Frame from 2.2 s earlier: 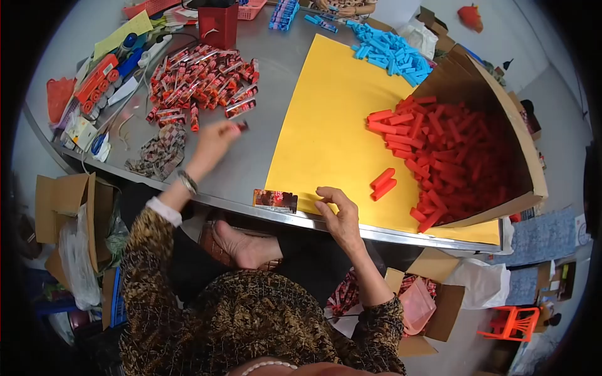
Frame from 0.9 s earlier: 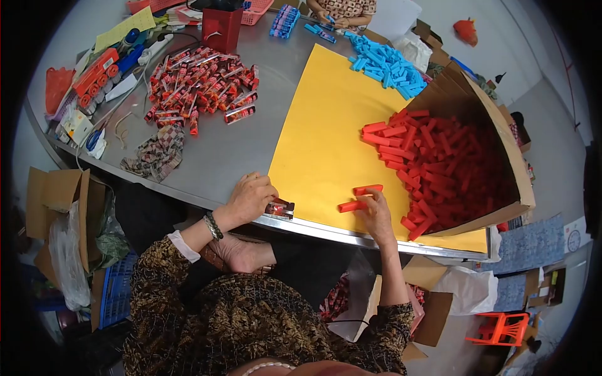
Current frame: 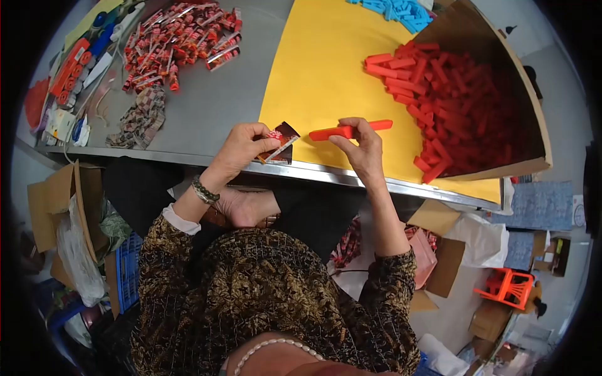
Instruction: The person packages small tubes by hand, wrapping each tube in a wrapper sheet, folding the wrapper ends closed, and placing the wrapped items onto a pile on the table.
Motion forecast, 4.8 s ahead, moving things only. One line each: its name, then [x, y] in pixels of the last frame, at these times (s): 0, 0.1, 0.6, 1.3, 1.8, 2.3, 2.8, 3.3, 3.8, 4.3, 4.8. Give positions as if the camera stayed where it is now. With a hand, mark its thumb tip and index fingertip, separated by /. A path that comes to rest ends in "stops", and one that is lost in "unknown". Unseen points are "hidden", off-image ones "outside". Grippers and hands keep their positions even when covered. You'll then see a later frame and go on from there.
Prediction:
red plastic tube: [330, 133] [327, 135] [315, 136] [316, 144] [316, 147] [307, 171] [310, 168] [326, 141] [338, 135] [328, 136] [327, 139]
dark red printed wrapper: [278, 141] [279, 143] [276, 149] [276, 146] [278, 147] [287, 152] [291, 148] [285, 142] stops
left hand: [277, 142]/[274, 145] [278, 143]/[276, 146] [282, 148]/[275, 152] [281, 145]/[276, 148] [282, 146]/[277, 150] [293, 153]/[287, 155] [292, 151]/[288, 154] [288, 150]/[282, 152] [288, 151]/[281, 149] stops
right hand: [331, 137]/[342, 125] [324, 140]/[336, 127] [314, 137]/[317, 125] [319, 139]/[323, 131] [312, 145]/[318, 137] [299, 150]/[303, 142] [304, 149]/[310, 142] [325, 140]/[336, 130] [339, 136]/[354, 129] [333, 142]/[348, 132] [330, 146]/[345, 134]

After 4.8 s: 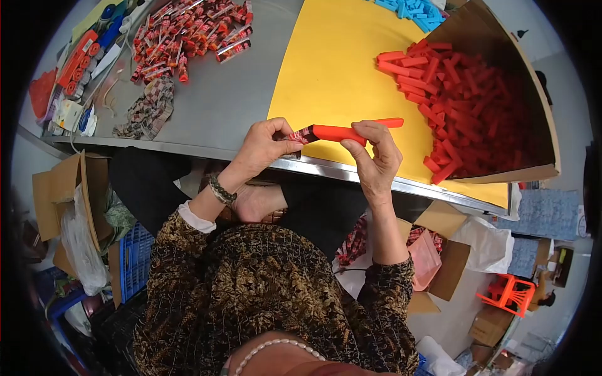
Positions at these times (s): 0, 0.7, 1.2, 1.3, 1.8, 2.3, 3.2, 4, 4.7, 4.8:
red plastic tube: [339, 134] [315, 139] [308, 137] [307, 136] [305, 135] [208, 50] hidden hidden hidden hidden
red plastic tube: [388, 123] [388, 123] [388, 123] [388, 123] [388, 123] [388, 123] [376, 129] [358, 125] [362, 130] [365, 130]
dark red printed wrapper: [300, 136] [308, 140] [303, 139] [303, 138] [301, 136] [207, 51] hidden hidden hidden hidden
dark red printed wrapper: hidden hidden hidden hidden hidden [276, 146] [288, 150] [288, 145] stops
left hand: [301, 146]/[295, 142] [306, 146]/[311, 135] [301, 143]/[308, 133] [299, 142]/[306, 132] [301, 140]/[307, 133] [215, 55]/[213, 49] [285, 149]/[281, 142] [279, 138]/[277, 135] stops
right hand: [341, 142]/[356, 130] [316, 150]/[328, 133] [310, 150]/[318, 136] [310, 148]/[318, 132] [309, 143]/[313, 132] [318, 141]/[319, 131] [382, 138]/[384, 125] [355, 129]/[363, 113] [366, 130]/[370, 120] [368, 131]/[375, 120]

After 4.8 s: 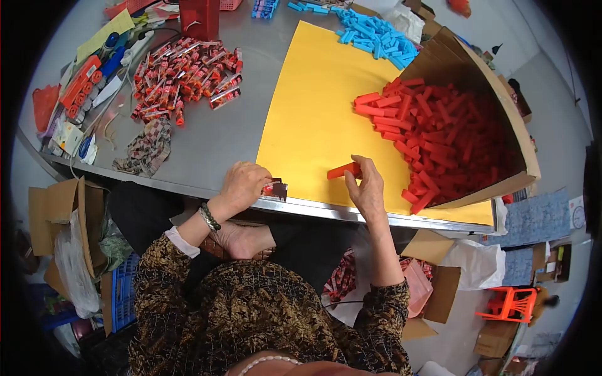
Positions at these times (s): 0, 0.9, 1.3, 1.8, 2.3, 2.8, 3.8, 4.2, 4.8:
red plastic tube: [343, 171] [304, 200] [304, 202] [309, 196] [335, 170] [319, 183] [304, 184] [295, 185] [261, 165]
dark red printed wrapper: [272, 188] [292, 183] [295, 185] [288, 181] [283, 174] [284, 181] [295, 186] [291, 186] [257, 166]
left hand: [266, 181]/[267, 179] [297, 186]/[292, 189] [300, 192]/[293, 192] [293, 189]/[283, 192] [286, 183]/[276, 183] [290, 187]/[285, 181] [292, 190]/[297, 179] [294, 191]/[298, 178] [261, 170]/[267, 162]
right hand: [346, 172]/[351, 161] [306, 188]/[309, 180] [307, 188]/[311, 186] [315, 186]/[321, 178] [347, 175]/[357, 165] [324, 186]/[336, 176] [303, 197]/[314, 178] [301, 194]/[305, 182] [309, 186]/[312, 176]

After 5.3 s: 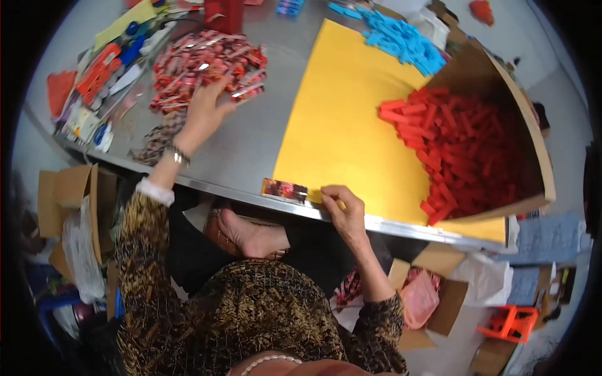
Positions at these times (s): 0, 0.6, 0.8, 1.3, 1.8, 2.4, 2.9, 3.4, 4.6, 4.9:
dark red printed wrapper: [284, 190] [300, 192] [302, 194] [300, 191] [303, 187] [299, 183] [295, 185] [295, 184] [292, 187] [292, 188]
heap of red plastic tubes: [454, 148] [458, 147] [459, 148] [455, 156] [446, 152] [443, 146] [443, 144] [440, 143] stops
left hand: [229, 107]/[224, 82] [289, 190]/[285, 180] [287, 190]/[285, 182] [286, 184]/[283, 179] [287, 184]/[283, 181] stops
right hand: [325, 198]/[327, 192] [446, 172]/[464, 173] [452, 165]/[467, 168] [415, 168]/[431, 158] [448, 115]/[458, 111] [424, 105]/[433, 104] [402, 123]/[409, 124] [388, 101]/[399, 88] [373, 125]/[375, 116] [372, 129]/[372, 119]

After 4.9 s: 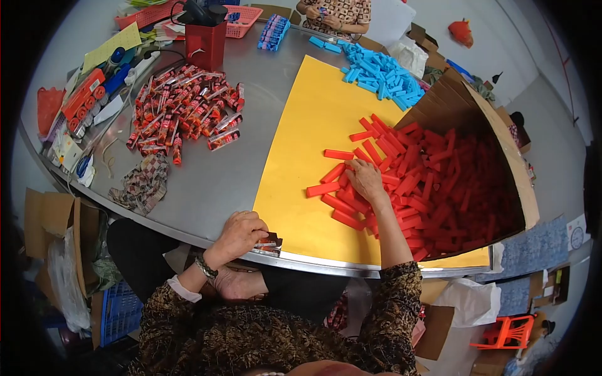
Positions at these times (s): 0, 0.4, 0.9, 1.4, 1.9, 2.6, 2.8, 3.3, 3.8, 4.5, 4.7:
dark red printed wrapper: [266, 243] [267, 243] [267, 242] [266, 239] [266, 235] [266, 235] [266, 236] [265, 225] stops
left hand: [265, 233]/[262, 233] [265, 235]/[262, 233] [265, 233]/[262, 233] [264, 231]/[261, 230] [264, 230]/[263, 226] [264, 232]/[262, 227] [265, 232]/[262, 228] [263, 222]/[263, 216] [261, 219]/[262, 213] [264, 224]/[261, 220] [265, 225]/[260, 221]
right hand: [347, 173]/[347, 163] [347, 172]/[347, 163] [348, 172]/[347, 164] [349, 171]/[347, 164] [349, 173]/[347, 166] [347, 175]/[346, 169] [347, 175]/[345, 169] [331, 192]/[334, 184] [337, 212]/[340, 198] [338, 222]/[342, 212] [338, 224]/[339, 216]

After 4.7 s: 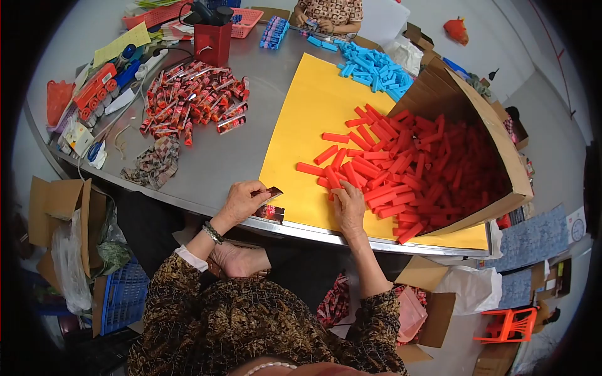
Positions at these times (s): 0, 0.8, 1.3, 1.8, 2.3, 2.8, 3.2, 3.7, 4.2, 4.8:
red plastic tube: [333, 179] [331, 183] [332, 190] [309, 196] [302, 192] [302, 196] [302, 199] [299, 208] [289, 207] [283, 204]
dark red printed wrapper: [269, 195] [267, 194] [266, 193] [274, 200] [276, 207] [269, 199] [271, 200] [282, 213] [285, 208] [280, 206]
left hand: [269, 195]/[264, 193] [268, 195]/[263, 194] [265, 193]/[260, 194] [276, 199]/[272, 203] [279, 207]/[275, 210] [274, 206]/[265, 206] [276, 208]/[266, 205] [288, 216]/[290, 207] [286, 210]/[291, 206] [280, 205]/[286, 202]
right hand: [336, 197]/[337, 189] [337, 197]/[339, 184] [340, 203]/[343, 191] [314, 202]/[320, 190] [302, 195]/[306, 181] [304, 196]/[308, 187] [316, 210]/[321, 198] [306, 210]/[310, 199] [291, 216]/[297, 205] [289, 210]/[291, 197]

